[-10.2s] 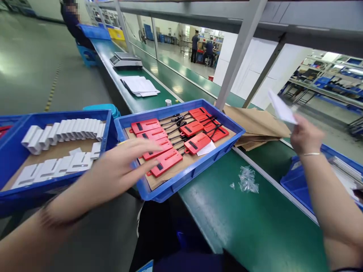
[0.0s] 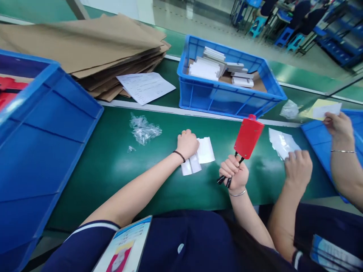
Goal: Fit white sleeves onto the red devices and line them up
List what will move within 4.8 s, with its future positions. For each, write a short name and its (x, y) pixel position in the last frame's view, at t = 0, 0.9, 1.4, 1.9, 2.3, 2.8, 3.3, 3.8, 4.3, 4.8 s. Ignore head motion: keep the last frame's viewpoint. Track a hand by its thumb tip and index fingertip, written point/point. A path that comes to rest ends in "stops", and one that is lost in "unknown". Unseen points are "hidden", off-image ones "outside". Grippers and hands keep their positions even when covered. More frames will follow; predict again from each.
red device with black cables: (248, 138) (190, 145) (175, 144) (129, 142) (150, 155) (162, 158) (167, 161) (165, 160) (159, 156) (149, 155)
white slotted front sleeve half: (191, 164) (191, 164) (191, 164) (176, 163) (185, 173) (197, 168) stops
white plain back sleeve half: (204, 150) (183, 157) (175, 161) (126, 145) (143, 157) (153, 160) (156, 160) (155, 158) (147, 155) (133, 155)
left hand: (198, 141)/(198, 142) (168, 139)/(194, 135) (158, 146)/(194, 147) (132, 143)/(140, 138) (153, 156)/(159, 151) (167, 163)/(169, 153) (176, 168)/(173, 153) (173, 167)/(171, 151) (168, 163)/(165, 147) (157, 162)/(154, 147)
right hand: (237, 154)/(237, 167) (201, 160)/(201, 171) (188, 169)/(191, 157) (195, 159)/(188, 159) (191, 155)/(190, 156) (192, 156)/(192, 155) (169, 154)/(170, 157) (165, 152)/(168, 155) (158, 151)/(159, 154) (155, 144)/(158, 143)

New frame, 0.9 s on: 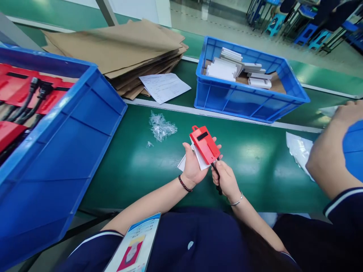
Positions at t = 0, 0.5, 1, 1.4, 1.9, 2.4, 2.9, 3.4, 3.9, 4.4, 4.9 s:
red device with black cables: (205, 144) (192, 142) (150, 137) (167, 151) (178, 154) (183, 158) (181, 156) (175, 153) (167, 151) (143, 154) (169, 154)
white slotted front sleeve half: (183, 162) (183, 162) (192, 159) (203, 169) (211, 167) stops
white plain back sleeve half: (200, 155) (193, 158) (150, 140) (164, 152) (172, 155) (175, 155) (174, 154) (167, 151) (154, 150) (125, 154) (163, 155)
clear protective film strip: hidden hidden hidden hidden hidden hidden hidden hidden (157, 145) (170, 134) (175, 136)
left hand: (185, 137)/(209, 135) (177, 142)/(208, 146) (153, 139)/(159, 135) (171, 152)/(176, 147) (183, 160)/(184, 150) (191, 165)/(188, 150) (188, 164)/(186, 148) (184, 159)/(181, 144) (175, 157)/(171, 144) (150, 157)/(150, 148) (167, 152)/(177, 152)
right hand: (216, 160)/(214, 170) (203, 167)/(205, 156) (208, 158)/(200, 158) (207, 154)/(205, 154) (206, 155)/(205, 154) (186, 151)/(187, 154) (182, 149)/(184, 152) (176, 148)/(176, 150) (173, 141)/(176, 140) (182, 133)/(180, 132) (211, 165)/(214, 153)

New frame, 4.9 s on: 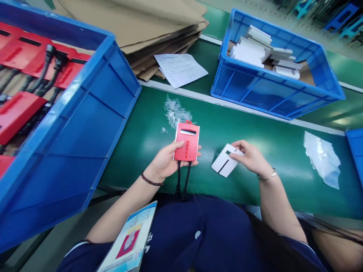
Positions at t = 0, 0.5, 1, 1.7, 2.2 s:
red device with black cables: (187, 142) (206, 149) (209, 151) stops
white slotted front sleeve half: (227, 160) (210, 150) stops
white plain back sleeve half: (185, 142) (204, 149) hidden hidden hidden
left hand: (186, 139)/(195, 140) (197, 138)/(215, 146) (202, 141)/(217, 145) (211, 155)/(214, 143) (211, 155)/(214, 143)
right hand: (227, 157)/(229, 146) (212, 138)/(214, 132) (211, 137)/(211, 130) (220, 130)/(216, 137) (219, 131)/(215, 136)

